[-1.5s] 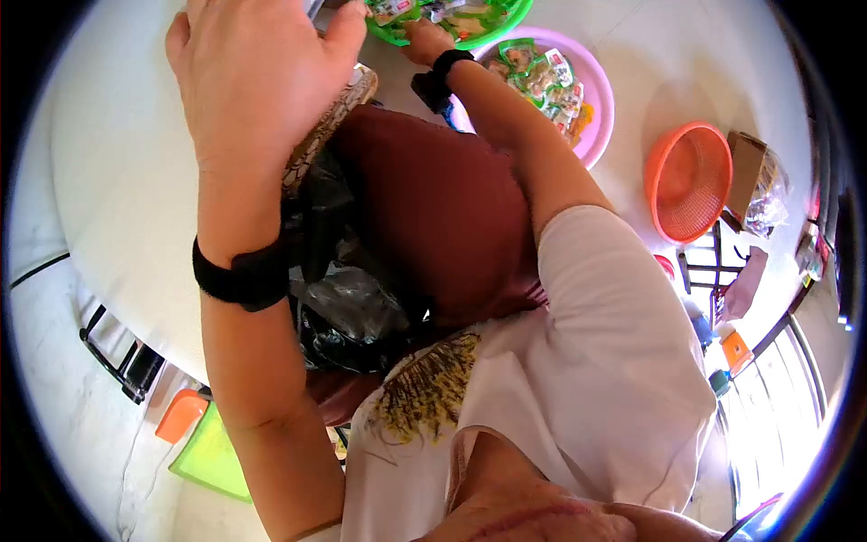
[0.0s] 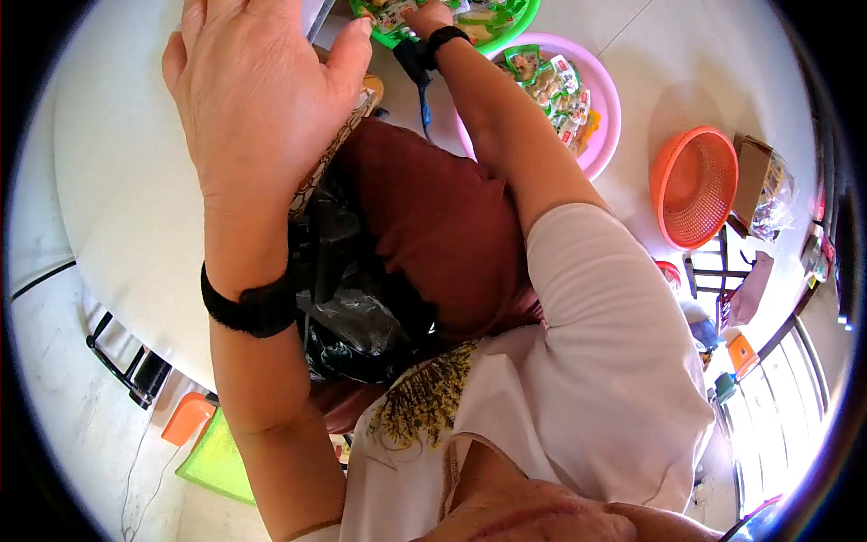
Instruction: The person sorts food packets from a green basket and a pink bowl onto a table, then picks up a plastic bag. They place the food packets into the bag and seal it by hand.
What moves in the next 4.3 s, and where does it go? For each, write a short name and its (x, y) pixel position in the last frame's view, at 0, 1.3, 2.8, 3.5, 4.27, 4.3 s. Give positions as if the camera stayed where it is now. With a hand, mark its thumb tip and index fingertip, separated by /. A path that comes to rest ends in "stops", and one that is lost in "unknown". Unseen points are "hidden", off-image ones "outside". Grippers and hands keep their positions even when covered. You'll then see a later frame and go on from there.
green and white snack packet: (397, 14) (523, 66) hidden hidden hidden hidden
green and white snack packet: hidden hidden outside (576, 67) hidden hidden
left hand: (325, 30)/outside (339, 7)/outside (329, 21)/outside (322, 27)/outside (326, 21)/outside (327, 22)/outside
right hand: (403, 13)/(418, 9) (528, 81)/(532, 75) outside (601, 78)/(589, 68) outside outside

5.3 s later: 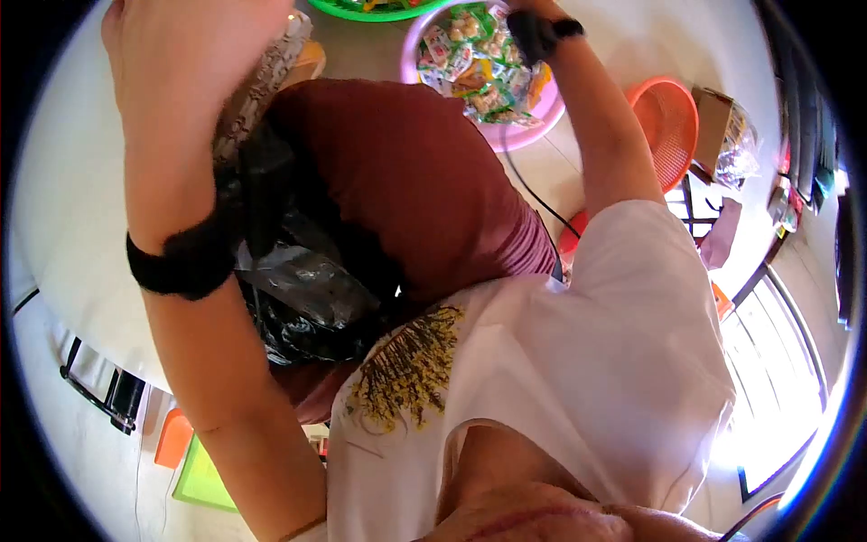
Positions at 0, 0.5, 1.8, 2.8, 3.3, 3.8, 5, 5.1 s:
green and white snack packet: (478, 16) (508, 61) hidden hidden hidden hidden hidden hidden
green and white snack packet: hidden hidden outside (479, 75) hidden hidden hidden hidden

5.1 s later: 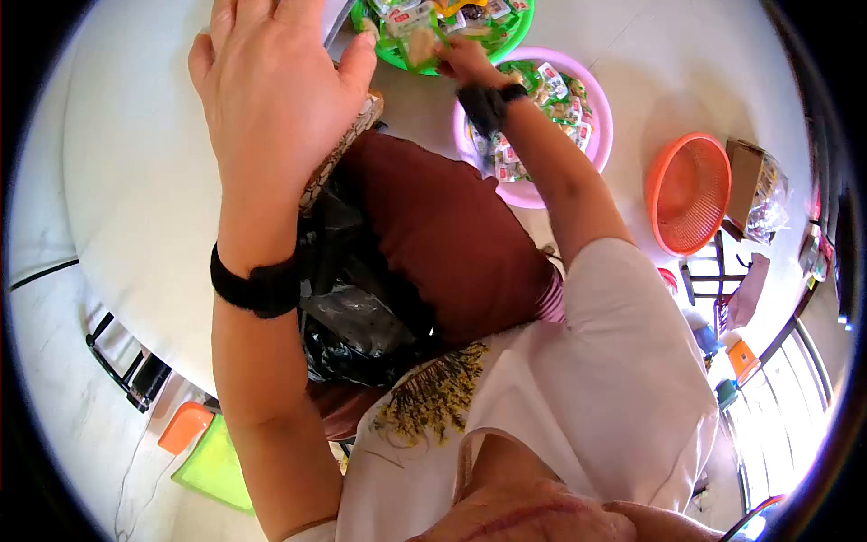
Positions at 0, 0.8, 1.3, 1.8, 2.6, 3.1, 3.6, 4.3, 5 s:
green packet of pale snacks: hidden (399, 21) (392, 22) (514, 99) hidden hidden hidden hidden hidden
green packet of pale snacks: hidden hidden hidden hidden outside outside outside (543, 149) hidden
left hand: (363, 28)/outside (359, 32)/outside (363, 33)/outside (368, 19)/outside (356, 35)/outside (338, 32)/outside (327, 37)/outside (341, 41)/outside (353, 33)/outside
right hand: (433, 50)/(437, 57) (407, 27)/(407, 25) (398, 27)/(395, 18) (539, 112)/(527, 106) (409, 17)/(417, 14) outside (382, 1)/(394, 3) (549, 143)/(549, 141) (432, 13)/(435, 12)

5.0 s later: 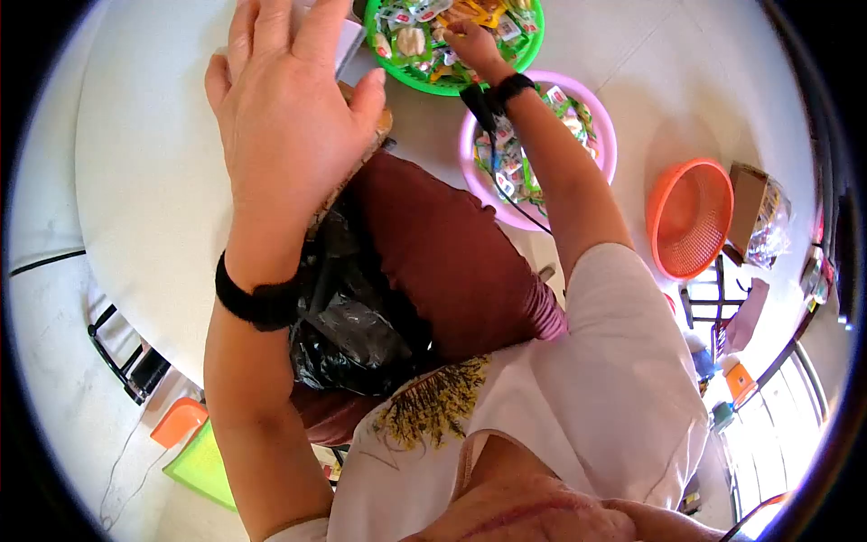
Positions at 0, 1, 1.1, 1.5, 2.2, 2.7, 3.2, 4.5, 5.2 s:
green and white snack packet: (439, 27) (516, 165) (510, 170) hidden hidden hidden hidden hidden hidden
clear green packet of white snacks: (410, 42) (410, 42) (410, 42) (410, 42) (508, 145) hidden hidden hidden hidden
green packet of long pale snacks: hidden hidden hidden hidden hidden (433, 69) (402, 53) (496, 170) (496, 170)
yellow-edged snack packet: (474, 11) (474, 11) (474, 11) hidden hidden hidden hidden (456, 16) (525, 157)
left hand: (368, 64)/outside (367, 60)/outside (367, 61)/outside (372, 63)/outside (365, 52)/outside (377, 57)/outside (386, 58)/outside (369, 60)/outside (364, 52)/outside
right hand: (445, 33)/(449, 32) (548, 178)/(549, 164) (541, 169)/(544, 156) (416, 65)/(419, 58) (524, 151)/(511, 144) (425, 96)/(422, 82) (395, 67)/(392, 58) (447, 44)/(454, 23) (541, 181)/(535, 175)

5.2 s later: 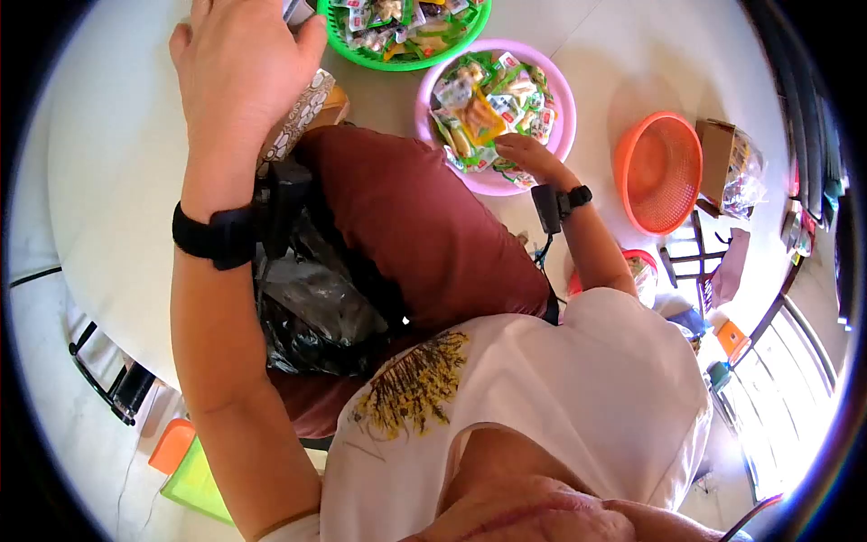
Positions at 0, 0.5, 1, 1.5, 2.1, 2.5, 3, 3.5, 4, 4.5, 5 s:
yellow-edged snack packet: outside outside (465, 37) (508, 91) stops
green and white snack packet: hidden hidden hidden hidden outside (484, 47) (511, 144) hidden hidden hidden hidden
bright green snack packet: hidden hidden hidden hidden hidden hidden hidden (469, 9) (470, 4) (486, 108) (481, 108)
left hand: (308, 9)/outside (303, 20)/outside (294, 27)/outside (304, 9)/outside (312, 12)/outside (300, 16)/outside (298, 19)/outside (304, 8)/outside (299, 18)/outside stops
right hand: (498, 138)/(493, 135) (419, 31)/(419, 15) (452, 7)/(442, 2) (521, 100)/(529, 93) (462, 10)/(459, 4) (465, 14)/(469, 4) (522, 165)/(522, 144) (469, 25)/(469, 9) (474, 11)/outside (494, 138)/(487, 117) (443, 21)/(445, 6)

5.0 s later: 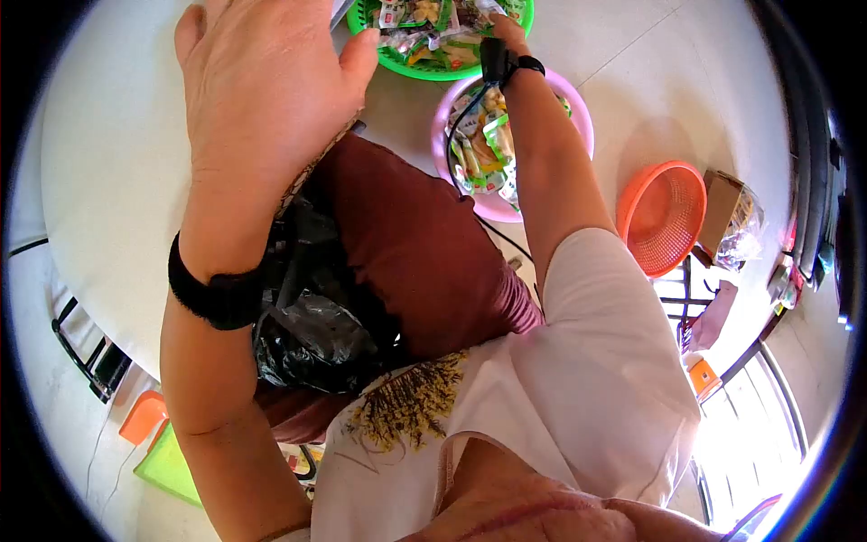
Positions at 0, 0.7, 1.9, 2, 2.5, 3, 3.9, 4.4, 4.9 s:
pink plastic bowl: (512, 144) (512, 144) (512, 144) (512, 144) (512, 144) (512, 144) (505, 142) (524, 159) (650, 265)
clear packet of dark snacks: (477, 16) (527, 73) hidden hidden hidden hidden hidden hidden hidden
clear green snack packet with white label: hidden hidden (428, 13) (421, 12) (421, 33) (553, 199) hidden hidden hidden
left hand: (340, 30)/outside (350, 28)/outside (350, 28)/outside (349, 29)/outside (351, 26)/outside (343, 27)/outside outside (553, 228)/(555, 91) (596, 306)/(576, 239)
right hand: (479, 32)/(483, 17) (568, 96)/(555, 85) (440, 35)/(443, 39) (426, 37)/(432, 29) (419, 41)/(428, 22) (513, 119)/(506, 108) (542, 196)/(538, 195) (543, 227)/(548, 226) (651, 353)/(652, 334)

